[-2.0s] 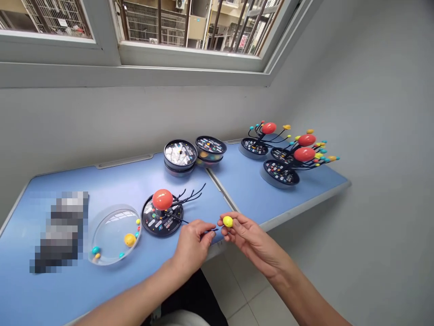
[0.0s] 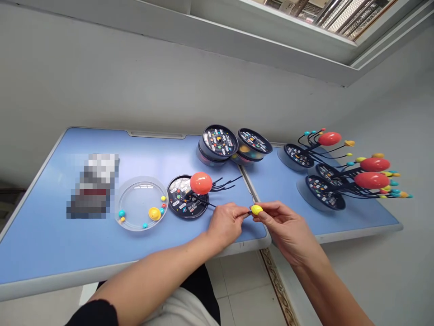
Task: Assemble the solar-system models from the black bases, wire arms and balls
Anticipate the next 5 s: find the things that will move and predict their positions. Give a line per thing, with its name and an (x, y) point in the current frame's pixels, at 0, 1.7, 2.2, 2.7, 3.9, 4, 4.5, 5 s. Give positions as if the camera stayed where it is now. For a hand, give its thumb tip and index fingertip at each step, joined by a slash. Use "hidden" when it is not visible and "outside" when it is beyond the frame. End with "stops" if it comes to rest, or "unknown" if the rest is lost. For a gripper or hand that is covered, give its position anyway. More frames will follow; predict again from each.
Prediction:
orange-yellow planet ball: (155, 214) (155, 214) (151, 209) (188, 227) (242, 183) (245, 181) (245, 174) (249, 183)
left hand: (243, 213)/(255, 220) (204, 273)/(206, 279) unknown
right hand: (256, 210)/(256, 207) (160, 217)/(151, 231) (156, 209)/(151, 217) (188, 229)/(183, 232) (241, 187)/(242, 181) (245, 185)/(246, 180) (246, 174)/(244, 172) (255, 184)/(250, 182)

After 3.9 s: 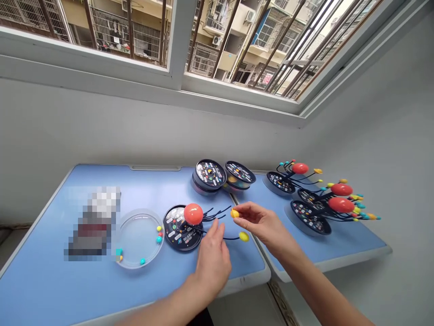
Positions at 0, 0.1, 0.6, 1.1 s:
orange-yellow planet ball: (235, 214) (237, 212) (236, 205) (240, 214)
left hand: (221, 243)/(225, 223) (221, 242)/(225, 225) (219, 247)/(227, 233) (229, 236)/(234, 223)
right hand: (233, 218)/(234, 212) (236, 216)/(237, 211) (236, 206)/(234, 204) (244, 216)/(241, 213)

